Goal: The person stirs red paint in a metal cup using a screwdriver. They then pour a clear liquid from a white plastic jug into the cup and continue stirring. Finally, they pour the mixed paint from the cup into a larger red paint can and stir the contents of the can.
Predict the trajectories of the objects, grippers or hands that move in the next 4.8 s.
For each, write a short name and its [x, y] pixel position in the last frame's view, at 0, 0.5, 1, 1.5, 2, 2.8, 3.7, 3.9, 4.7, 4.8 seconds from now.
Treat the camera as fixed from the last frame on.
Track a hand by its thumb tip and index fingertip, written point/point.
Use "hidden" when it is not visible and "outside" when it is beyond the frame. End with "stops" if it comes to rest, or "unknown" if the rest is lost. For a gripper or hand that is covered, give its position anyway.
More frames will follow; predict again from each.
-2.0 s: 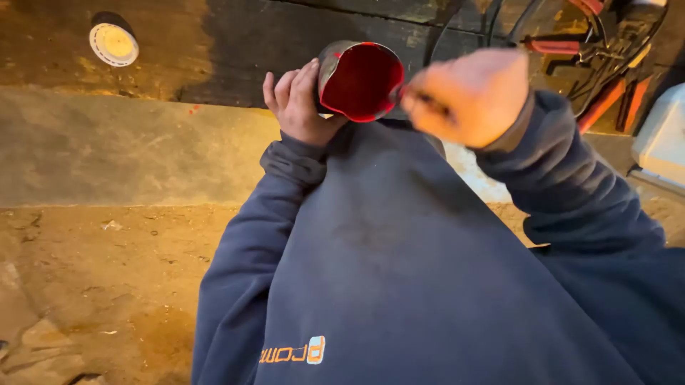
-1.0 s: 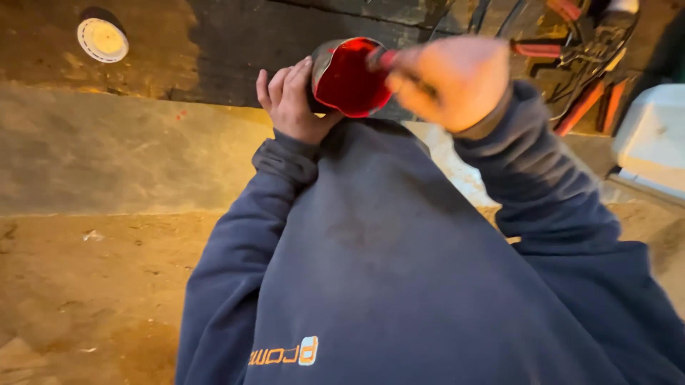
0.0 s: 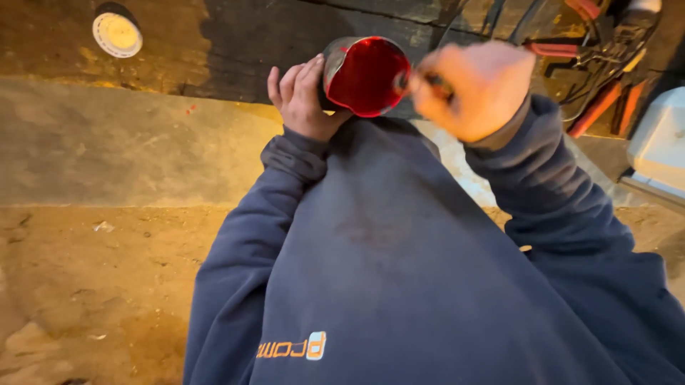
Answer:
red and black screwdriver: [407, 82] [390, 99] [379, 83] [377, 84] [407, 64] [407, 57] [390, 84] [405, 74] [378, 85] [405, 81]
right hand: [413, 81]/[426, 74] [391, 105]/[402, 96] [387, 101]/[393, 85] [390, 98]/[393, 86] [415, 67]/[426, 59] [412, 57]/[428, 54] [392, 81]/[411, 69] [412, 66]/[427, 65] [385, 99]/[396, 87] [408, 82]/[425, 76]

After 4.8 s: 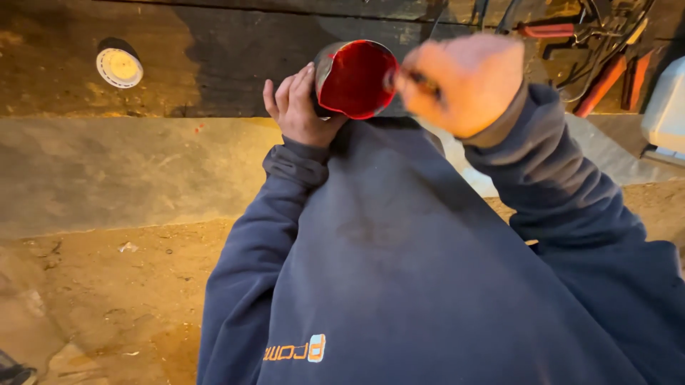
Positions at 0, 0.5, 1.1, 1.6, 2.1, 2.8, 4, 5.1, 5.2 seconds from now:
red and black screwdriver: [396, 80] [389, 92] [391, 65] [393, 80] [386, 90] [378, 94] [386, 96] [391, 94] [387, 63]
right hand: [400, 81]/[416, 74] [393, 91]/[401, 83] [389, 73]/[402, 64] [397, 80]/[414, 71] [390, 91]/[404, 81] [387, 111]/[391, 99] [390, 103]/[395, 95] [398, 101]/[406, 92] [399, 83]/[396, 66]

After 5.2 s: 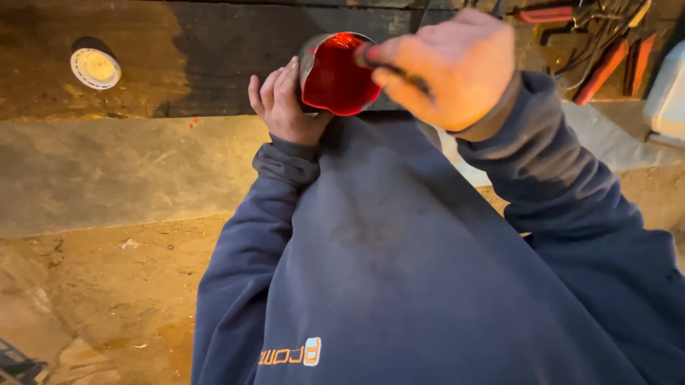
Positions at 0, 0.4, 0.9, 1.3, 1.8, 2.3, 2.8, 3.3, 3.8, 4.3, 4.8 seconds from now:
red and black screwdriver: [368, 56] [367, 93] [347, 80] [383, 80] [349, 90] [365, 81] [351, 76] [365, 87] [365, 85] [373, 61] [342, 65]
left hand: [331, 90]/[295, 63] [330, 89]/[293, 61] [335, 92]/[295, 60] [337, 95]/[298, 61] [343, 95]/[298, 58] [345, 97]/[300, 60] [346, 95]/[301, 61] [343, 94]/[299, 60] [338, 95]/[296, 61] stops
right hand: [382, 76]/[378, 59] [375, 103]/[374, 92] [361, 99]/[360, 84] [385, 76]/[400, 71] [364, 101]/[362, 81] [376, 97]/[375, 78] [375, 81]/[377, 69] [379, 89]/[384, 76] [368, 80]/[383, 71] [375, 59]/[391, 53] [363, 75]/[367, 66]

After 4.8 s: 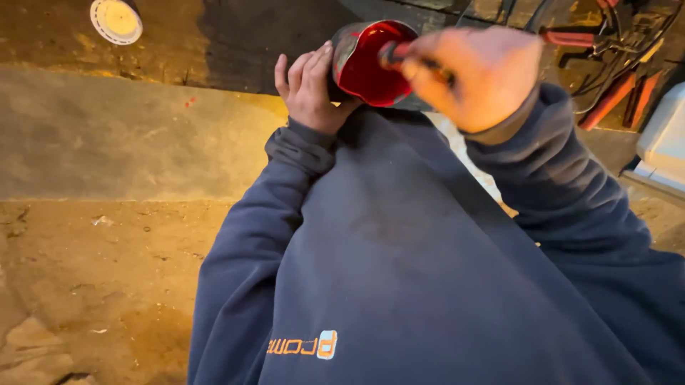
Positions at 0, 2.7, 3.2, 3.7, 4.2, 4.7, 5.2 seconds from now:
red and black screwdriver: [393, 55] hidden hidden [580, 75] [416, 90] [438, 62] [421, 57]
metal cup: [375, 62] [389, 69] [389, 71] [390, 72] [388, 68] stops
left hand: [363, 89]/[329, 48] [375, 97]/[337, 57] [377, 98]/[338, 59] [377, 98]/[340, 59] [375, 97]/[340, 57] [373, 97]/[340, 54] [369, 93]/[338, 52]

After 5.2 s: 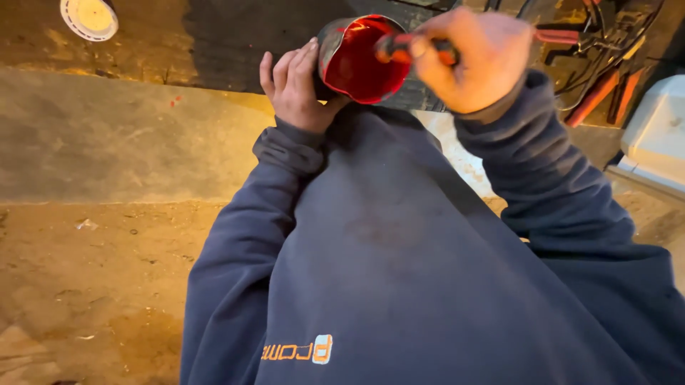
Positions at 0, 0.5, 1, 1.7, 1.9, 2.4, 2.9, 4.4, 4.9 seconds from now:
red and black screwdriver: [394, 48] [406, 61] [419, 24] [429, 4] [389, 23] [426, 23] [363, 41] [381, 31] [413, 42]
metal cup: [363, 58] [360, 57] [353, 54] [351, 54] [354, 50] [352, 52] [352, 48] [338, 46] [343, 48]
left hand: [348, 87]/[314, 44] [345, 81]/[311, 42] [338, 73]/[305, 36] [326, 67]/[305, 38] [330, 66]/[304, 36] [327, 63]/[304, 33] [329, 60]/[303, 27] [321, 65]/[291, 24] [325, 68]/[293, 24]
right hand: [422, 47]/[435, 47] [413, 58]/[431, 56] [409, 44]/[428, 33] [420, 32]/[430, 16] [402, 45]/[409, 16] [411, 41]/[416, 19] [384, 48]/[386, 28] [403, 27]/[418, 21] [405, 27]/[428, 29]

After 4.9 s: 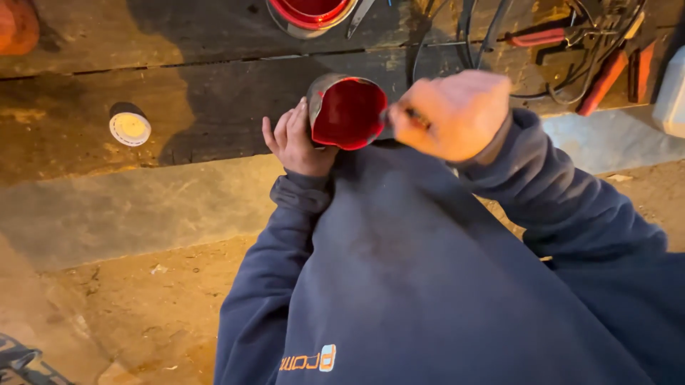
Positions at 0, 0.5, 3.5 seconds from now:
red and black screwdriver: [392, 114] [379, 85] outside
metal cup: [347, 111] [347, 109] outside
white plastic jug: [671, 94] [671, 94] outside
left hand: [336, 125]/[303, 102] [338, 127]/[305, 102] [223, 90]/[221, 86]
right hand: [381, 109]/[399, 108] [391, 95]/[405, 93] outside

